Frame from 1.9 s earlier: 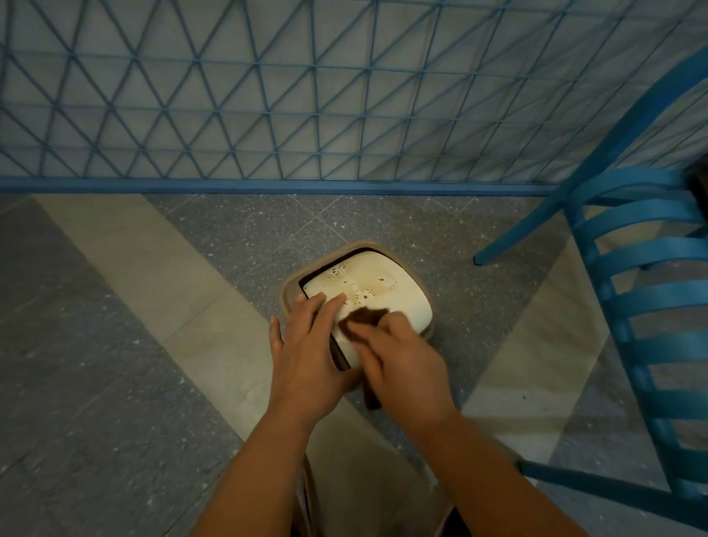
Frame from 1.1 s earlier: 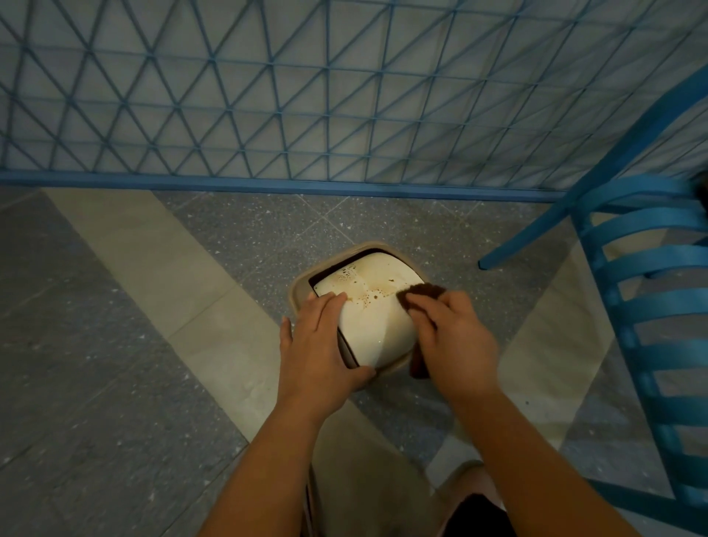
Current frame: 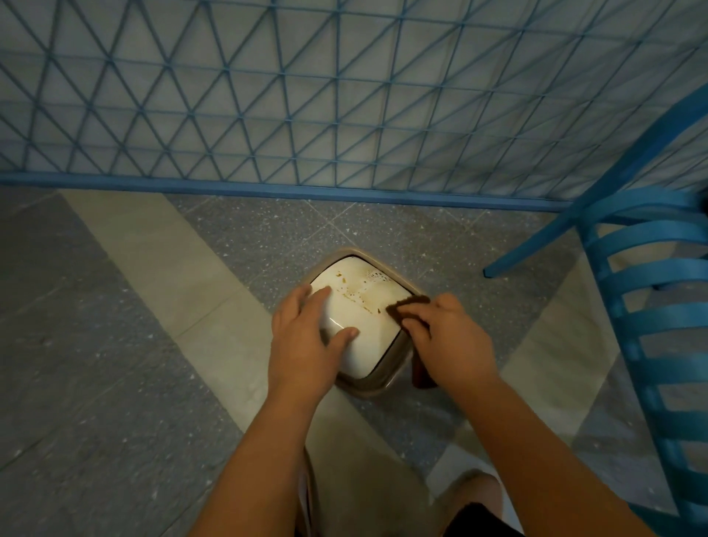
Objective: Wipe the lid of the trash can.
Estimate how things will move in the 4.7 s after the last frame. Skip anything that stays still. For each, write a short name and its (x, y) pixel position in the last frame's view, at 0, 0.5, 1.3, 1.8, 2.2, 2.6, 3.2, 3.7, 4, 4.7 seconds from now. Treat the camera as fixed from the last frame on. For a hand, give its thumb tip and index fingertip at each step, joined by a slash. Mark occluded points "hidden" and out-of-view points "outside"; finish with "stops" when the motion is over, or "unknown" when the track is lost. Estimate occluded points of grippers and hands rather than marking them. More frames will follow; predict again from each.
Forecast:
small tan trash can with white swing lid: (360, 320) (360, 321) (355, 336) (351, 336) (350, 335) (352, 335) (346, 330) stops
dark brown rag: (414, 316) (418, 317) (389, 334) (371, 297) (330, 289) (346, 318) (365, 346) (366, 368) (382, 331) (370, 387)
left hand: (353, 325)/(327, 284) (352, 328)/(327, 284) (361, 364)/(324, 282) (360, 360)/(311, 283) (350, 356)/(310, 282) (348, 354)/(309, 282) (333, 337)/(307, 280) (328, 339)/(307, 278) (333, 339)/(307, 278) (330, 325)/(304, 275)
right hand: (407, 313)/(401, 300) (417, 306)/(410, 299) (387, 336)/(380, 321) (366, 295)/(361, 278) (326, 305)/(318, 294) (342, 346)/(333, 326) (359, 357)/(354, 338) (361, 375)/(357, 353) (385, 330)/(385, 314) (377, 363)/(379, 344)

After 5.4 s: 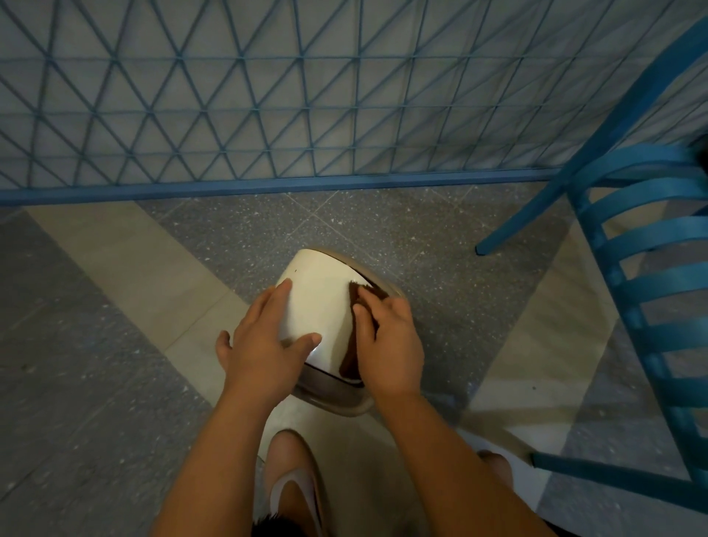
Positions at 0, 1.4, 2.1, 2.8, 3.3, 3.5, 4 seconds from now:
small tan trash can with white swing lid: (336, 328) (335, 338) (331, 339) (335, 342) (332, 343) (339, 344) (341, 339)
dark brown rag: (358, 313) (341, 442) (332, 409) (309, 378) (385, 332) (360, 394) (336, 432)
left hand: (314, 326)/(284, 274) (311, 342)/(287, 281) (271, 298)/(295, 288) (264, 300)/(305, 292) (309, 323)/(301, 286) (303, 326)/(296, 285) (304, 324)/(297, 281)
right hand: (361, 304)/(361, 283) (349, 401)/(346, 383) (334, 377)/(328, 353) (328, 390)/(315, 373) (392, 326)/(388, 304) (364, 380)/(358, 362) (346, 401)/(338, 389)

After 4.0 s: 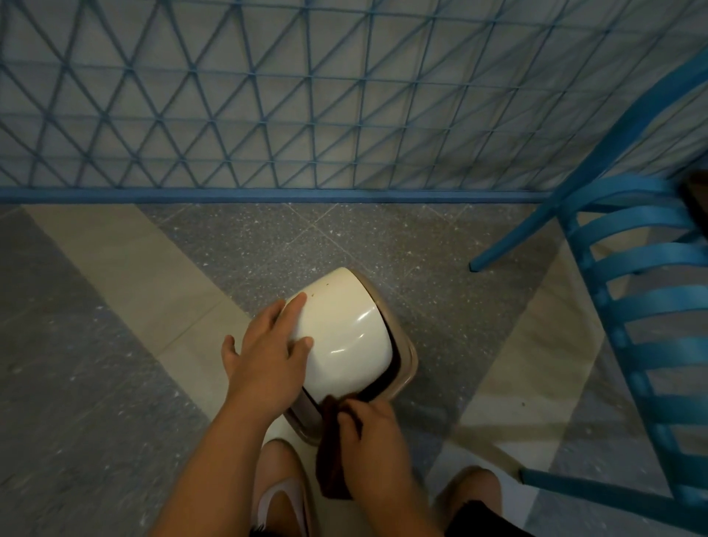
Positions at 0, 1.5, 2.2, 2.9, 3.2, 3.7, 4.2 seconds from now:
small tan trash can with white swing lid: (340, 347) (330, 350) (332, 350) (319, 354) (313, 354) (304, 348) (304, 347)
dark brown rag: (331, 440) (352, 279) (386, 307) (367, 300) (384, 348) (369, 321) (350, 297)
left hand: (305, 331)/(299, 289) (315, 356)/(273, 296) (287, 322)/(269, 300) (347, 358)/(292, 279) (341, 347)/(295, 275) (351, 362)/(291, 282) (351, 359)/(291, 279)
right hand: (342, 409)/(334, 397) (359, 274)/(354, 268) (389, 294)/(385, 292) (367, 287)/(362, 298) (384, 349)/(377, 334) (370, 315)/(362, 319) (351, 284)/(342, 277)

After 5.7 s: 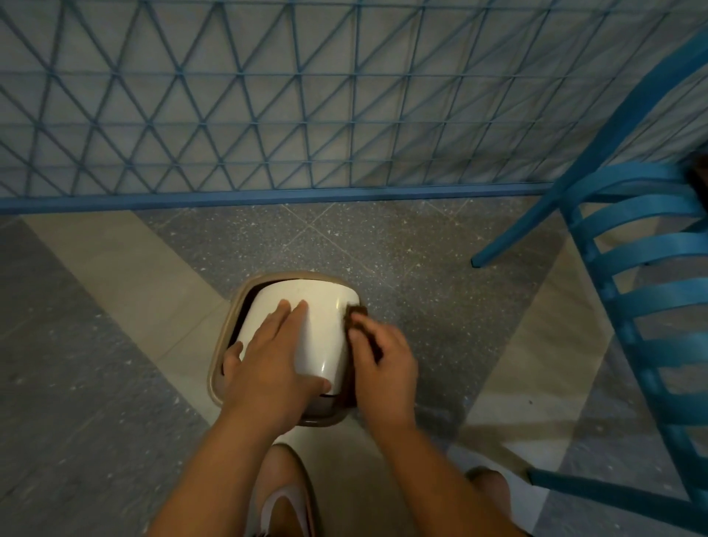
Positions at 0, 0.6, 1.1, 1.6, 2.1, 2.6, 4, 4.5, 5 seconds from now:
small tan trash can with white swing lid: (290, 347) (284, 345) (283, 346) (275, 350) (269, 353) (264, 356) (302, 337) stops
dark brown rag: (354, 334) (344, 426) (353, 387) (373, 396) (286, 353) (295, 313) (311, 328) (287, 322) (369, 353)
left hand: (331, 374)/(300, 290) (319, 374)/(288, 284) (322, 371)/(287, 293) (309, 380)/(281, 289) (273, 397)/(230, 334) (278, 398)/(231, 332) (309, 383)/(244, 294) (306, 381)/(245, 293) (287, 367)/(257, 291)
right hand: (354, 330)/(350, 313) (348, 396)/(343, 378) (356, 358)/(351, 343) (369, 386)/(356, 372) (278, 404)/(261, 378) (300, 337)/(289, 321) (320, 342)/(310, 328) (290, 343)/(280, 330) (367, 337)/(364, 323)

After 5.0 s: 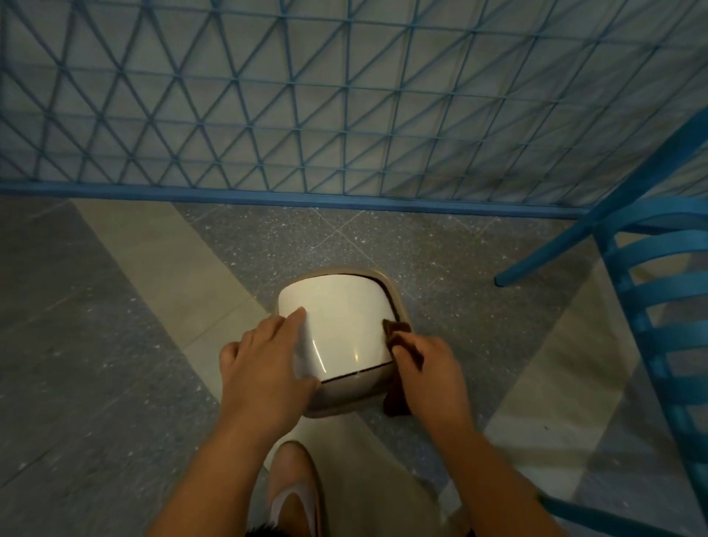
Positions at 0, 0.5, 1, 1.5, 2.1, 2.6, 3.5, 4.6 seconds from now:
small tan trash can with white swing lid: (341, 337) (340, 354) (339, 355) (338, 361) (347, 359) (351, 351) (349, 339) (355, 339)
dark brown rag: (397, 360) (319, 320) (379, 386) (432, 369) (390, 304) (422, 370) (414, 363) (421, 365)
left hand: (321, 365)/(300, 291) (317, 362)/(297, 296) (324, 362)/(296, 295) (314, 372)/(271, 319) (310, 364)/(254, 316) (292, 316)/(278, 298) (297, 326)/(294, 295) (301, 327)/(296, 294)
right hand: (397, 345)/(394, 331) (314, 337)/(305, 318) (378, 385)/(367, 375) (433, 353)/(429, 332) (380, 279)/(374, 273) (426, 342)/(421, 331) (420, 337)/(416, 322) (426, 338)/(419, 323)

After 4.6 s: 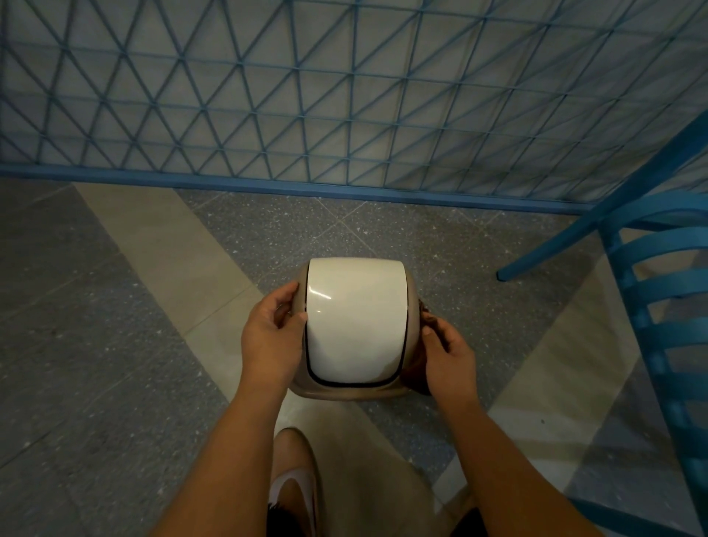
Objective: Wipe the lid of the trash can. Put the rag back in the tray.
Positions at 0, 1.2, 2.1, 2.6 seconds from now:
dark brown rag: (420, 355) (402, 342) (706, 335) outside
left hand: (302, 314)/(298, 282) (399, 350)/(350, 266) (635, 343)/(657, 296) outside
right hand: (427, 329)/(420, 314) (433, 363)/(429, 273) outside outside

